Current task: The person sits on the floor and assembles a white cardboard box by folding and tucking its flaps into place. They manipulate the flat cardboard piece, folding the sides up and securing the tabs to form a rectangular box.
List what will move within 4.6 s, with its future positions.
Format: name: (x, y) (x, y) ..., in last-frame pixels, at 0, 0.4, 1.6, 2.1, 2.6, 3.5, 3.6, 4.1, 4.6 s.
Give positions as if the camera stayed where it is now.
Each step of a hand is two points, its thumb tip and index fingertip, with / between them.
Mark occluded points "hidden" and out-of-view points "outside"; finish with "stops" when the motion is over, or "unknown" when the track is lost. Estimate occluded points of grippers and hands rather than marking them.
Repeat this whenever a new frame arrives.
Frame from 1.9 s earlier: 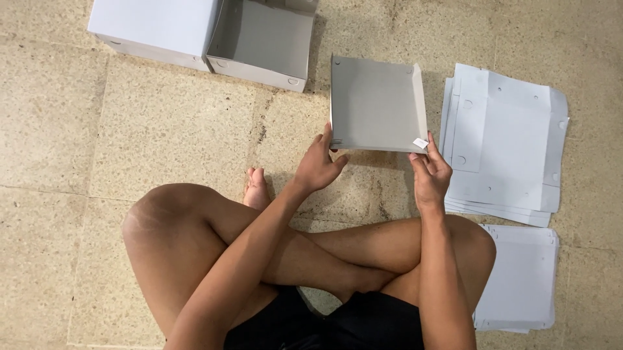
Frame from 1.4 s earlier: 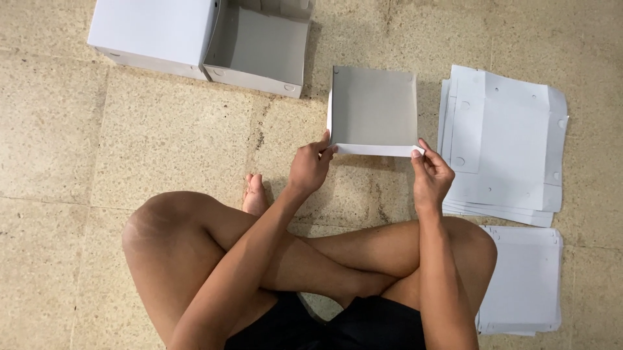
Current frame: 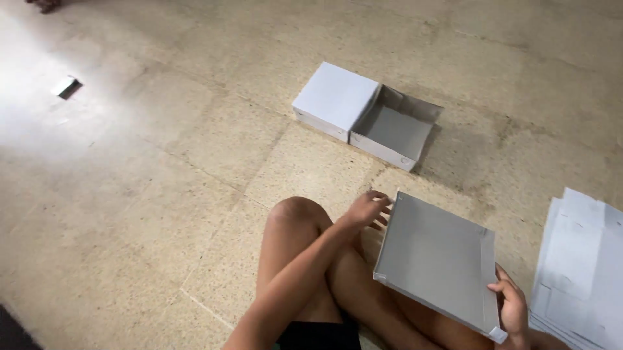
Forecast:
shallow white cardboard box lid with grey inside: (438, 262) (428, 262) (424, 264) (418, 266) (434, 277) (423, 282) (423, 281) (428, 277) (425, 272)
left hand: (388, 199)/(388, 203) (386, 194)/(396, 179) (397, 214)/(395, 216) (396, 215)/(392, 214) (401, 217)/(399, 218) (400, 207)/(394, 223) (399, 205)/(392, 223) (404, 214)/(399, 220) (403, 207)/(405, 214)
right hand: (492, 283)/(484, 258) (480, 270)/(473, 273) unknown

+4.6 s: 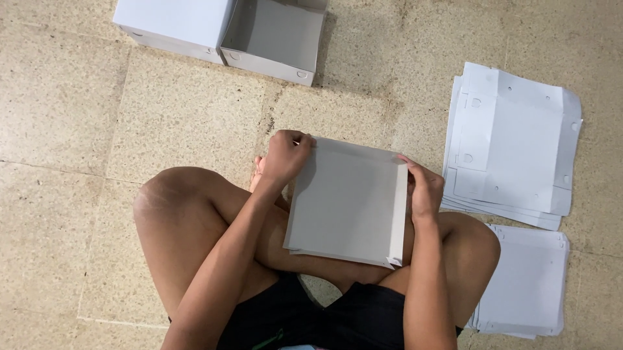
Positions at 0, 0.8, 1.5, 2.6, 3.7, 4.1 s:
shallow white cardboard box lid with grey inside: (349, 201) (373, 200) (383, 190) (382, 186) (388, 137) (367, 124)
left hand: (311, 136)/(316, 142) (325, 128)/(335, 138) (318, 129)/(335, 126) (307, 122)/(334, 126) (290, 117)/(294, 110) (334, 155)/(320, 146)
right hand: (409, 162)/(402, 156) (424, 155)/(411, 146) (419, 168)/(411, 159) (440, 181)/(431, 171) (451, 163)/(445, 152) (420, 159)/(419, 147)

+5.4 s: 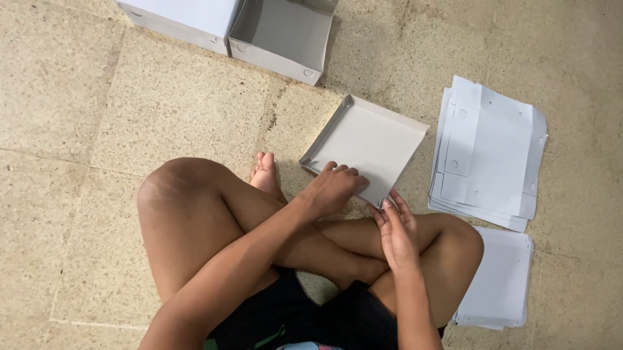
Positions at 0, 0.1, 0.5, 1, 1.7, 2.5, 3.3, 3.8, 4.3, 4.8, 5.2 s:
shallow white cardboard box lid with grey inside: (365, 149) (364, 148) (361, 139) stops
left hand: (350, 196)/(364, 185) (369, 207)/(372, 193) (373, 193)/(372, 191) (368, 194)/(369, 192) (365, 193)/(368, 193) (366, 192)/(372, 194) (367, 196)/(369, 196) (367, 194)/(366, 195) stops
right hand: (385, 203)/(390, 188) (385, 200)/(388, 188) (385, 192)/(389, 185) (381, 195)/(377, 197) (375, 197)/(372, 199) (374, 197)/(371, 196) (373, 197)/(369, 197) (373, 200)/(372, 198) (365, 201)/(371, 192) (368, 200)/(371, 195) (371, 201)/(382, 190)

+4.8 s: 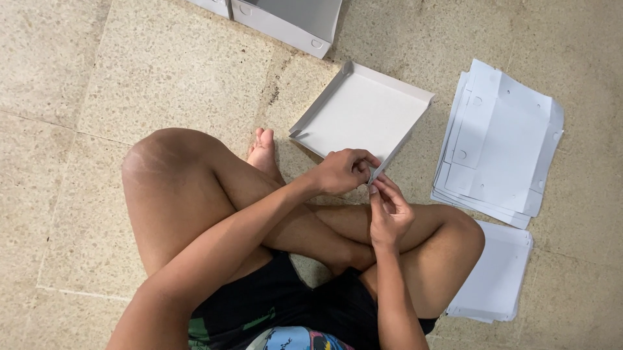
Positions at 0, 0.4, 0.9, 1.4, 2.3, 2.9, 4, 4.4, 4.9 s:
shallow white cardboard box lid with grey inside: (362, 118) (365, 120) (367, 120) (396, 135) (399, 132) (402, 129) (375, 118) (370, 125) (367, 117)
left hand: (365, 175)/(377, 169) (367, 179)/(376, 170) (378, 181)/(374, 182) (376, 156)/(373, 154) (367, 141)/(358, 115) (357, 143)/(348, 122) (391, 176)/(398, 174) (389, 187)/(397, 183) (391, 182)/(398, 177)
right hand: (371, 188)/(375, 182) (374, 188)/(387, 178) (374, 188)/(389, 177) (418, 184)/(439, 176) (441, 175)/(449, 168) (440, 175)/(452, 164) (395, 178)/(411, 166) (391, 188)/(410, 171) (377, 179)/(411, 165)

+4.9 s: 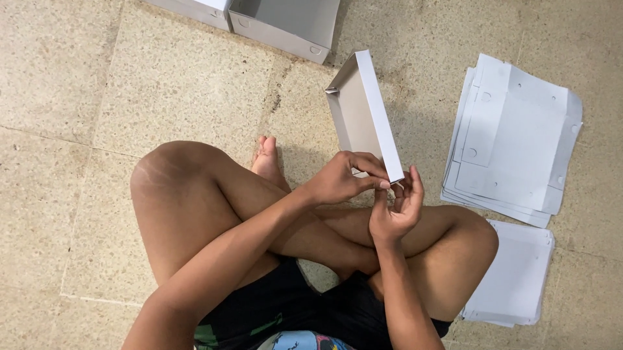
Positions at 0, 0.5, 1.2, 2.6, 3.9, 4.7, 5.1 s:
shallow white cardboard box lid with grey inside: (365, 122) (361, 117) (359, 117) (351, 122) (338, 134) (346, 127) (339, 125)
left hand: (391, 186)/(398, 181) (392, 178)/(396, 172) (389, 175)/(397, 172) (391, 178)/(392, 178) (382, 178)/(380, 179) (386, 187)/(389, 185) (380, 178)/(380, 178)
right hand: (379, 183)/(413, 168) (387, 183)/(397, 180) (390, 183)/(394, 178) (387, 184)/(393, 183) (378, 188)/(395, 172) (382, 185)/(394, 182) (372, 182)/(380, 179)

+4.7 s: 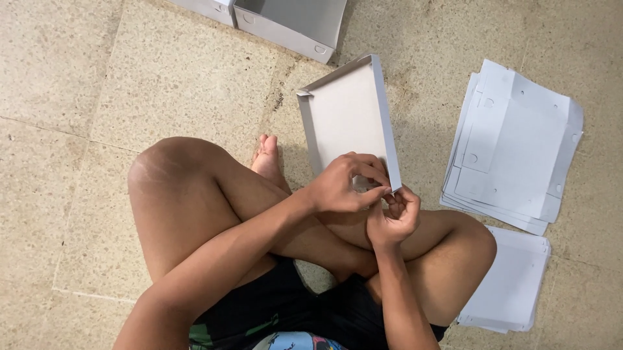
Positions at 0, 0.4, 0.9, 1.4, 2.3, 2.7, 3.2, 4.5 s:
shallow white cardboard box lid with grey inside: (349, 128) (342, 125) (339, 140) (361, 155) (367, 131) (363, 121) (360, 121) (359, 114)
left hand: (389, 190)/(392, 189) (383, 181)/(383, 181) (381, 196)/(379, 192) (367, 215)/(360, 217) (352, 180)/(361, 164) (373, 181)/(378, 167) (377, 175)/(379, 173) (377, 171)/(376, 170)
right hand: (383, 188)/(396, 185) (373, 184)/(382, 181) (404, 173)/(404, 159) (419, 166)/(419, 161) (414, 168)/(423, 165) (390, 173)/(404, 157) (401, 175)/(396, 174) (388, 175)/(386, 174)

